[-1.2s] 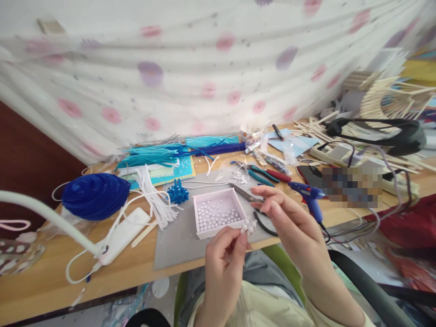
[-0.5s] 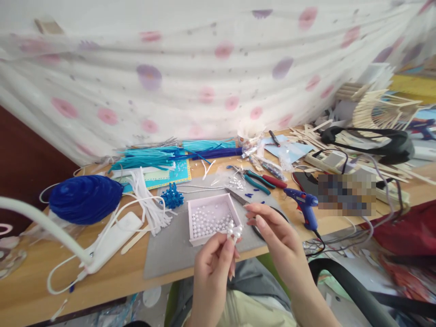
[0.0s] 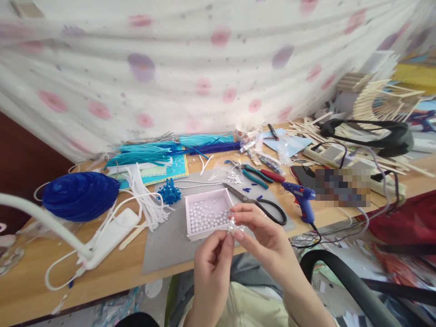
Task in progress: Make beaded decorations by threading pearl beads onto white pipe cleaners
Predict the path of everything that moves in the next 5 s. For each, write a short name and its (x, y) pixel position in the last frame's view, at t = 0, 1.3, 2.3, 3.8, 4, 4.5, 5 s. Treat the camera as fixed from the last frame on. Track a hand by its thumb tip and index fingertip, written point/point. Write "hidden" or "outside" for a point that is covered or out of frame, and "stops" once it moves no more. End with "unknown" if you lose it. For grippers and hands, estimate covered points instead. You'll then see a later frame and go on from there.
white pipe cleaner with pearl beads: (231, 233) (230, 234) (235, 244) (229, 236) (229, 235) (226, 237) (222, 235)
white pearl bead: (232, 221) (237, 223) (230, 214) (215, 209) (215, 210) (214, 213) (210, 212)
left hand: (235, 231)/(240, 248) (230, 225)/(234, 243) (234, 221)/(238, 225) (220, 210)/(226, 211) (222, 210)/(226, 215) (222, 210)/(225, 219) (216, 210)/(222, 219)
right hand: (234, 229)/(231, 221) (248, 215)/(235, 219) (239, 220)/(233, 218) (230, 237)/(232, 255) (227, 240)/(230, 255) (224, 248)/(231, 262) (222, 247)/(220, 264)

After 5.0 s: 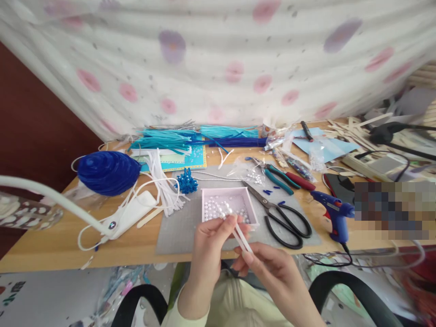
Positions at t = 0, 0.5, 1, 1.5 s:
white pipe cleaner with pearl beads: (241, 238) (236, 230) (236, 233) (240, 233)
white pearl bead: (230, 211) (223, 201) (223, 196) (232, 199)
left hand: (239, 212)/(242, 221) (234, 202)/(235, 208) (231, 199)/(230, 205) (237, 202)/(240, 205)
right hand: (240, 250)/(234, 266) (240, 256)/(233, 252) (238, 256)/(235, 254) (242, 252)/(244, 269)

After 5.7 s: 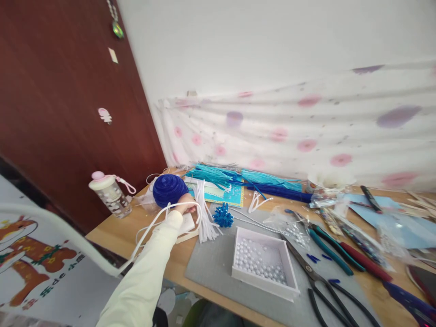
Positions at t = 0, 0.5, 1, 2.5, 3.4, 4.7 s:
white pipe cleaner: (183, 204) (174, 200) (308, 308) outside outside outside
left hand: (206, 194)/(204, 193) (199, 192)/(197, 192) (295, 317)/(283, 309) (302, 313)/(308, 317) unknown

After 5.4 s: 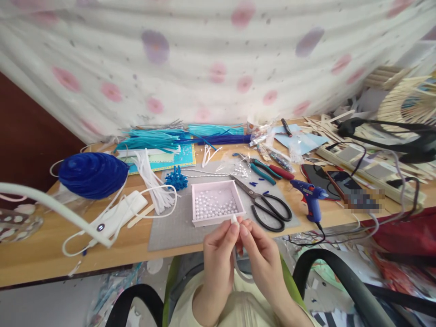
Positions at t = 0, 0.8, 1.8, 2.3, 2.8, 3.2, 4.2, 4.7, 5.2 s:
white pipe cleaner: (236, 254) (217, 230) (213, 225) (212, 224) (213, 227) (214, 230) (218, 229) (217, 227) (218, 232)
left hand: (238, 223)/(242, 222) (199, 201)/(199, 201) (192, 204)/(191, 200) (193, 203)/(193, 200) (196, 200)/(196, 199) (197, 202)/(197, 201) (201, 204)/(202, 202) stops
right hand: (239, 225)/(238, 245) (238, 246)/(231, 279) (231, 245)/(229, 249) (231, 246)/(233, 253) (231, 245)/(234, 257) (230, 245)/(233, 258) (234, 247)/(240, 257) (233, 246)/(240, 256) (232, 254)/(242, 252)

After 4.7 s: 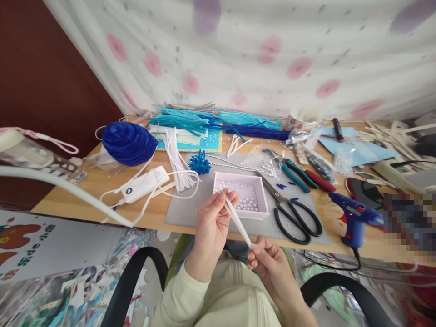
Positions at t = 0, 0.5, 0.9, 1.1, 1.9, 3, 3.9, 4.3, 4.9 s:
white pipe cleaner: (238, 221) (237, 226) (239, 232) (240, 229) (244, 228) (238, 236) (228, 230) (234, 230) (205, 222)
left hand: (227, 191)/(225, 192) (225, 194)/(225, 193) (225, 195)/(225, 194) (228, 195)/(227, 194) (245, 207)/(245, 208) (237, 207)/(237, 206) (221, 208)/(216, 208) (226, 205)/(228, 198) (211, 203)/(207, 205)
right hand: (251, 245)/(255, 256) (249, 252)/(257, 253) (254, 254)/(244, 251) (256, 250)/(234, 251) (243, 257)/(243, 281) (240, 261)/(233, 282) (237, 247)/(231, 267) (240, 249)/(237, 275) (244, 192)/(242, 196)

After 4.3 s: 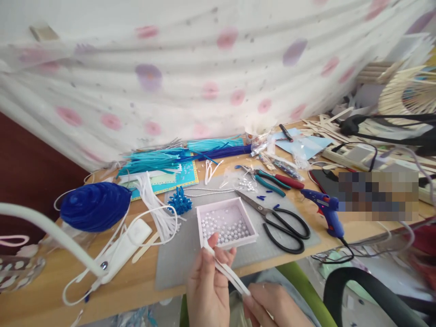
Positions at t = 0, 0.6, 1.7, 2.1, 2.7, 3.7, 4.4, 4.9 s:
white pipe cleaner: (228, 272) (190, 283) (237, 312) (247, 325) (248, 310) (238, 318) (218, 290) (214, 268)
white pearl bead: hidden hidden (256, 267) (267, 281) (266, 289) (257, 276) (231, 256) (226, 273)
left hand: (207, 250)/(210, 237) (190, 257)/(191, 256) (250, 277)/(245, 277) (265, 293)/(257, 298) (267, 296)/(261, 303) (262, 282)/(244, 281) (228, 258)/(234, 258) (209, 253)/(230, 261)
right hand: (240, 292)/(249, 326) (229, 217)/(229, 221) (257, 275)/(254, 264) (269, 284)/(267, 275) (266, 302)/(265, 286) (260, 297)/(255, 282) (231, 213)/(227, 216) (230, 211)/(227, 217)

